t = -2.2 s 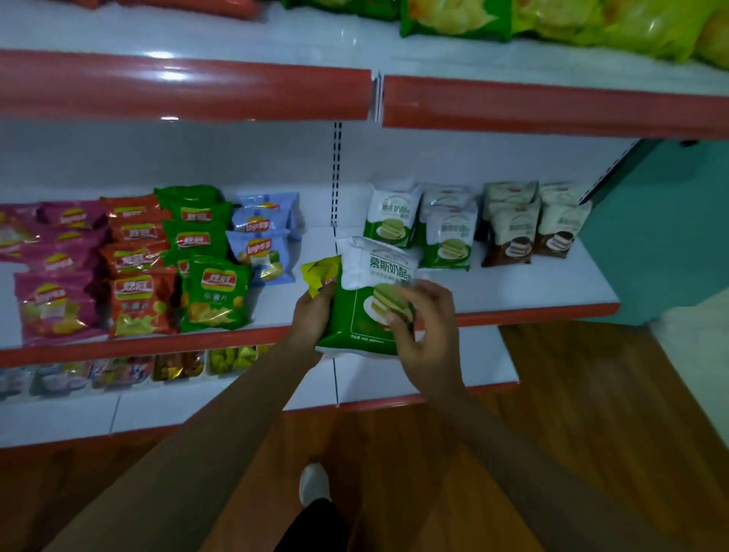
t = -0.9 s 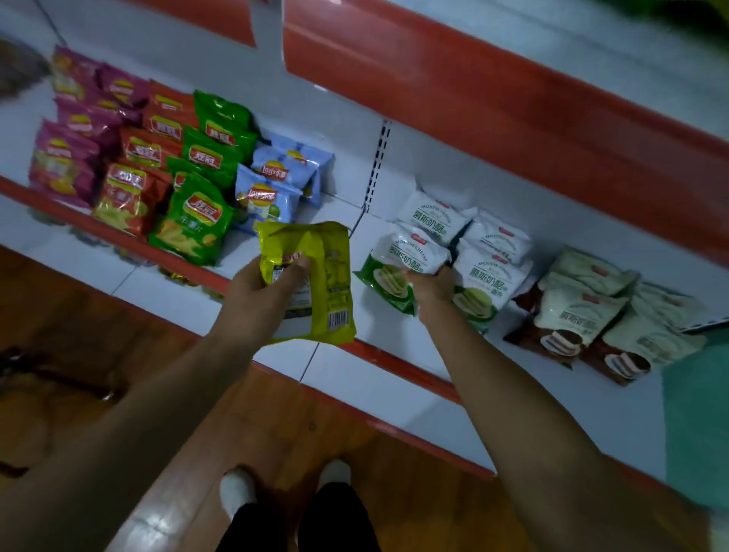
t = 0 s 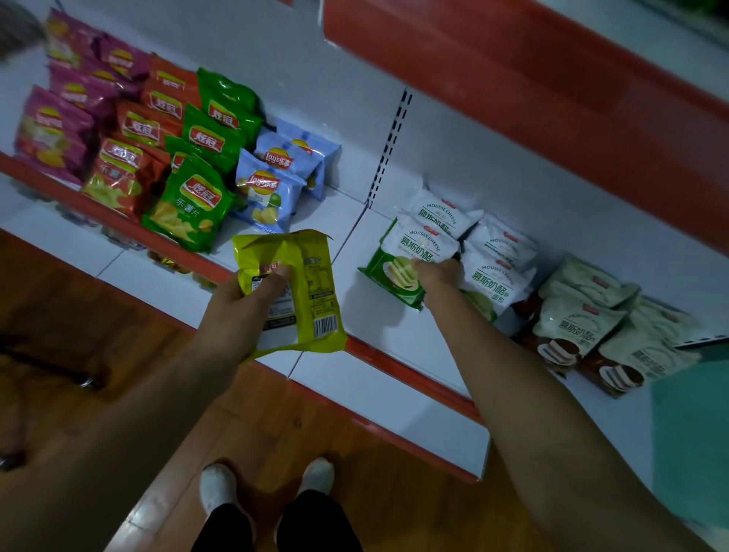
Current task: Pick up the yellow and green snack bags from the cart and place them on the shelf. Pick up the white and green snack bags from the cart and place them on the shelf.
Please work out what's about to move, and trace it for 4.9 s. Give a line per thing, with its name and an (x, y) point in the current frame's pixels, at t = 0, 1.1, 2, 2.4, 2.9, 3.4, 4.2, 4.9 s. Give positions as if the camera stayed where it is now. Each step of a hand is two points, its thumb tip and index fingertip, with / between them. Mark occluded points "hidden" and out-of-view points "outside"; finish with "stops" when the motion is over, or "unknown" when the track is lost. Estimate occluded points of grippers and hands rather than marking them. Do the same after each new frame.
yellow chip bag: (292, 293) (221, 287) (179, 275) hidden outside outside outside hidden
left hand: (283, 263)/(292, 270) (155, 299)/(200, 238) (107, 114)/(228, 133) unknown
right hand: (413, 263)/(430, 262) (239, 242)/(251, 232) (423, 244)/(412, 205) unknown

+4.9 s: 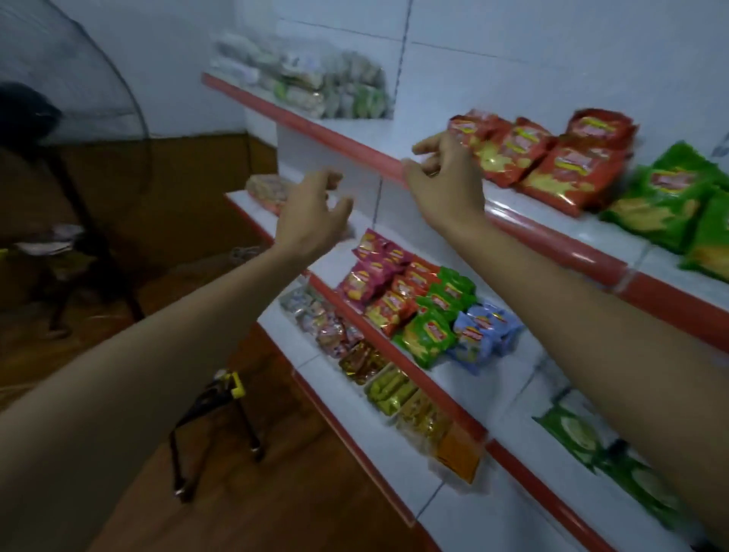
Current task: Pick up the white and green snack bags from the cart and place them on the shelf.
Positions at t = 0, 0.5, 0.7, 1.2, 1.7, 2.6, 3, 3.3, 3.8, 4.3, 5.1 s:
white and green snack bag: hidden (153, 342) (153, 342) (153, 342) (153, 342) (151, 337) (152, 334) (146, 327) (144, 305) (139, 259) (207, 287)
white and green snack bag: hidden (182, 327) (182, 327) (182, 327) (182, 327) (178, 323) (184, 305) (193, 309) (191, 302) (184, 263) (224, 262)
left hand: (349, 191)/(339, 172) (95, 271)/(93, 269) (102, 295)/(101, 296) (139, 322)/(137, 328) (143, 339)/(133, 341) (163, 339)/(153, 345) (161, 338)/(149, 343) (153, 331)/(137, 336) (142, 310)/(129, 308) (135, 248)/(135, 248) (219, 257)/(232, 278)
right hand: (403, 156)/(413, 150) (169, 247)/(178, 244) (180, 279)/(187, 278) (205, 307)/(206, 308) (199, 327)/(206, 327) (181, 323)/(188, 311) (186, 303)/(194, 299) (195, 298)/(200, 302) (191, 290)/(195, 290) (177, 254)/(188, 251) (209, 278)/(222, 256)

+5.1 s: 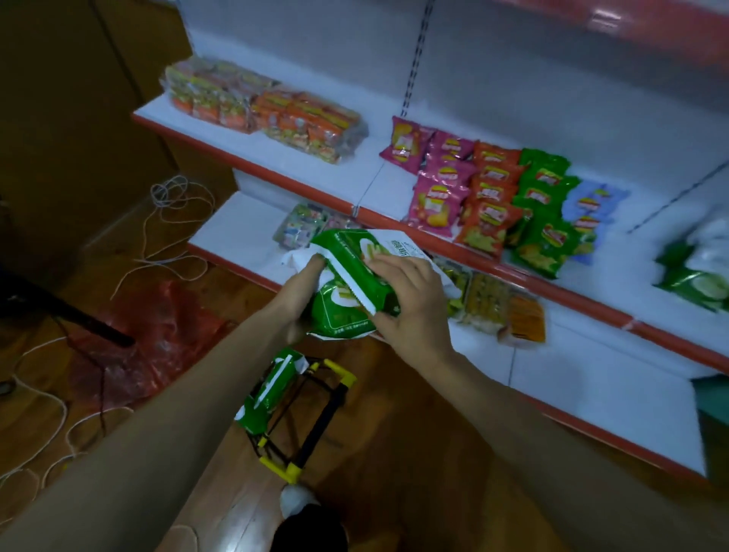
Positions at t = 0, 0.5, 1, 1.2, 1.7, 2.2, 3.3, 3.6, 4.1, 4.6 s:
white and green snack bag: (328, 305) (569, 331) outside outside outside outside outside outside outside (707, 346)
white and green snack bag: (370, 267) outside outside outside outside outside outside outside outside outside
left hand: (323, 254)/(348, 275) (603, 338)/(566, 324) outside outside outside outside outside outside outside outside
right hand: (372, 304)/(367, 260) outside outside outside outside outside outside outside outside outside

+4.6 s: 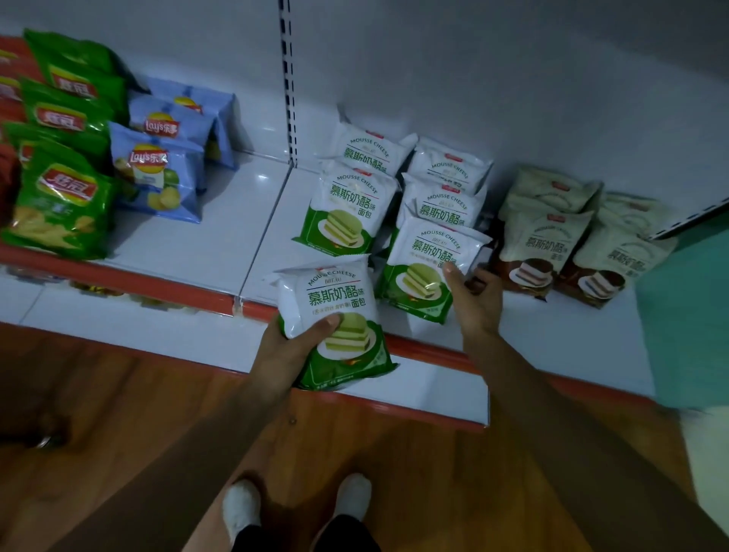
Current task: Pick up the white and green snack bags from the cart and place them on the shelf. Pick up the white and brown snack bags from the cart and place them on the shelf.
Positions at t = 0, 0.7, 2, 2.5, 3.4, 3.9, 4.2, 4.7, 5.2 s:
white and green snack bag: (333, 324) (338, 245) (336, 253) stops
left hand: (340, 323)/(328, 302) (323, 248)/(296, 230) outside unknown
right hand: (448, 267)/(465, 270) (343, 261)/(359, 255) outside unknown

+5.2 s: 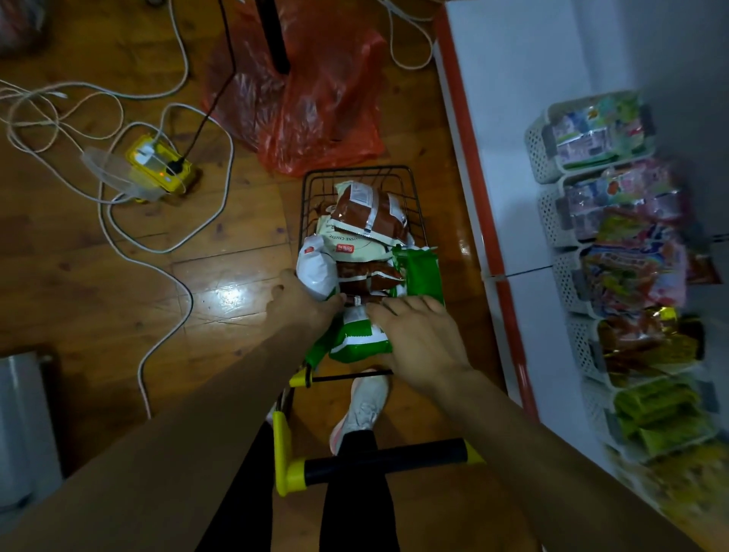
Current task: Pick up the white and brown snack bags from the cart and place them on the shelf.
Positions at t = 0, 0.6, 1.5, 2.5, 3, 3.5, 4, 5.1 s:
white and green snack bag: (364, 333) (379, 338) outside hidden hidden hidden hidden hidden
right hand: (367, 344)/(360, 297) (381, 354)/(373, 298) unknown

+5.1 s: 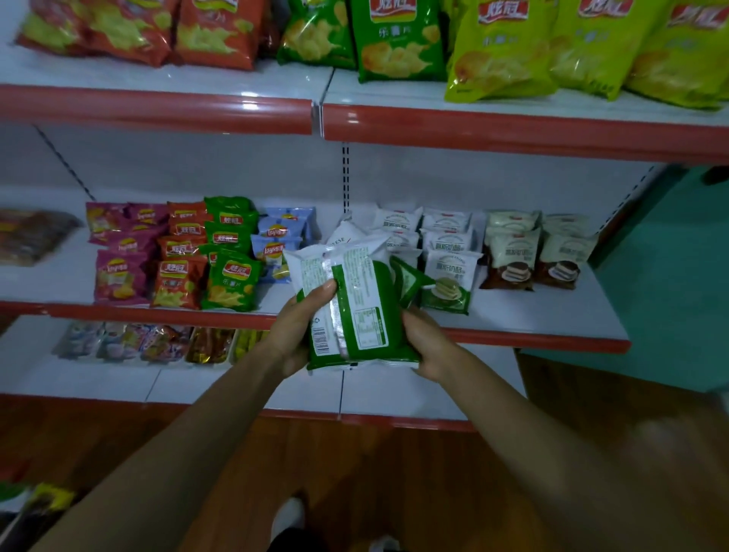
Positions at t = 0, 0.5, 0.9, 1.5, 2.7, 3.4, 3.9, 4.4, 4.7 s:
white and green snack bag: (347, 305) (310, 326) (274, 316) (265, 284) (288, 297) (285, 278) (239, 332) (257, 340) (245, 353)
white and green snack bag: (401, 279) (342, 271) (312, 278) (316, 222) (337, 233) stops
left hand: (336, 290)/(352, 280) (320, 322)/(321, 288) (278, 321)/(294, 284) (275, 280)/(267, 258) (295, 293)/(283, 296) (292, 290)/(279, 271) (222, 337)/(225, 299) (203, 296)/(213, 285) (236, 339)/(257, 307)
right hand: (375, 301)/(368, 306) (348, 276)/(373, 232) (297, 288)/(287, 266) (319, 218)/(318, 198) (342, 213)/(340, 201) (320, 246)/(323, 243) (259, 290)/(251, 309) (259, 337)/(290, 299) (247, 349)/(242, 298)

